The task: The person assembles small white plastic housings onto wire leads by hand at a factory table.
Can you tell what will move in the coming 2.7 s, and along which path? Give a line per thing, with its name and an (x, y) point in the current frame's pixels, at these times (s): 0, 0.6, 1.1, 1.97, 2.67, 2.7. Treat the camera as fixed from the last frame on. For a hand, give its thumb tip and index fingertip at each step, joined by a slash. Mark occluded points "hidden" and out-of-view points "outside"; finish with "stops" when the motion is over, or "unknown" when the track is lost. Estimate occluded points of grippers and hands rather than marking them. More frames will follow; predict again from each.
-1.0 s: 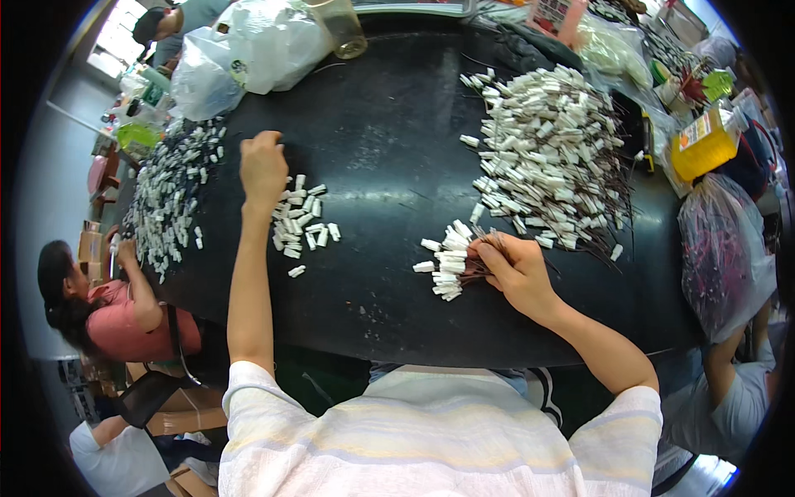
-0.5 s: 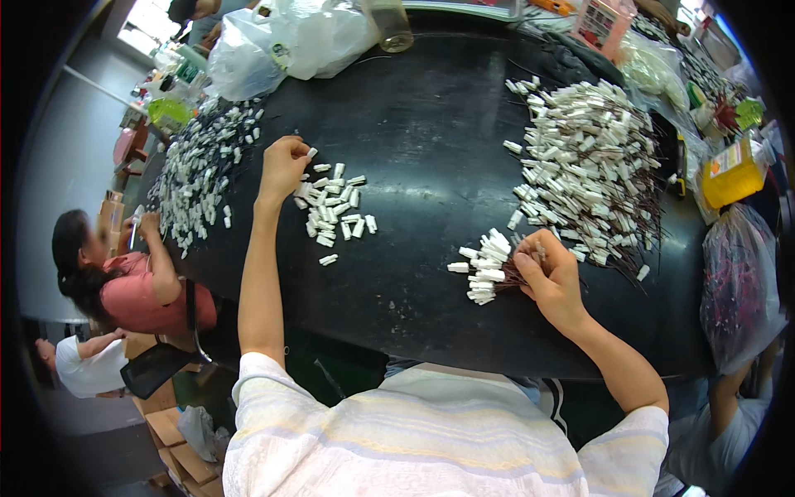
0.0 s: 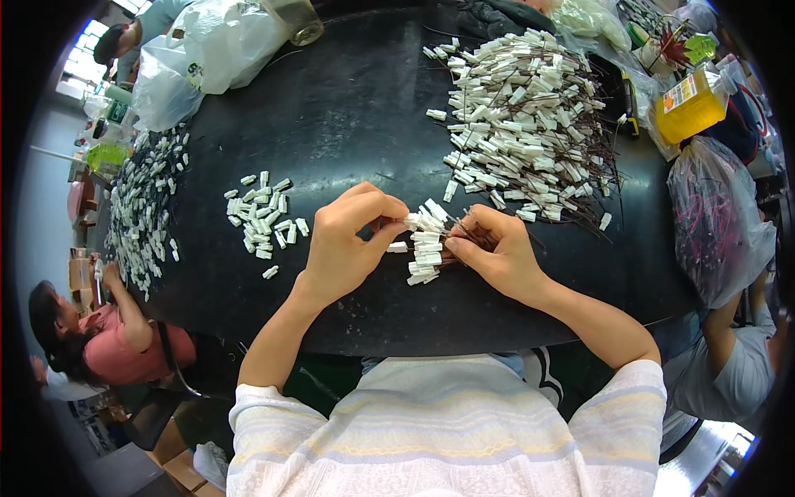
small white plastic housing: (282, 185) (282, 185) (282, 185) (415, 225) (429, 239) (431, 238)
left hand: (400, 225)/(399, 216) (418, 239)/(425, 230) (389, 225)/(403, 201) (407, 226)/(412, 217) (417, 238)/(422, 233) (419, 239)/(424, 234)

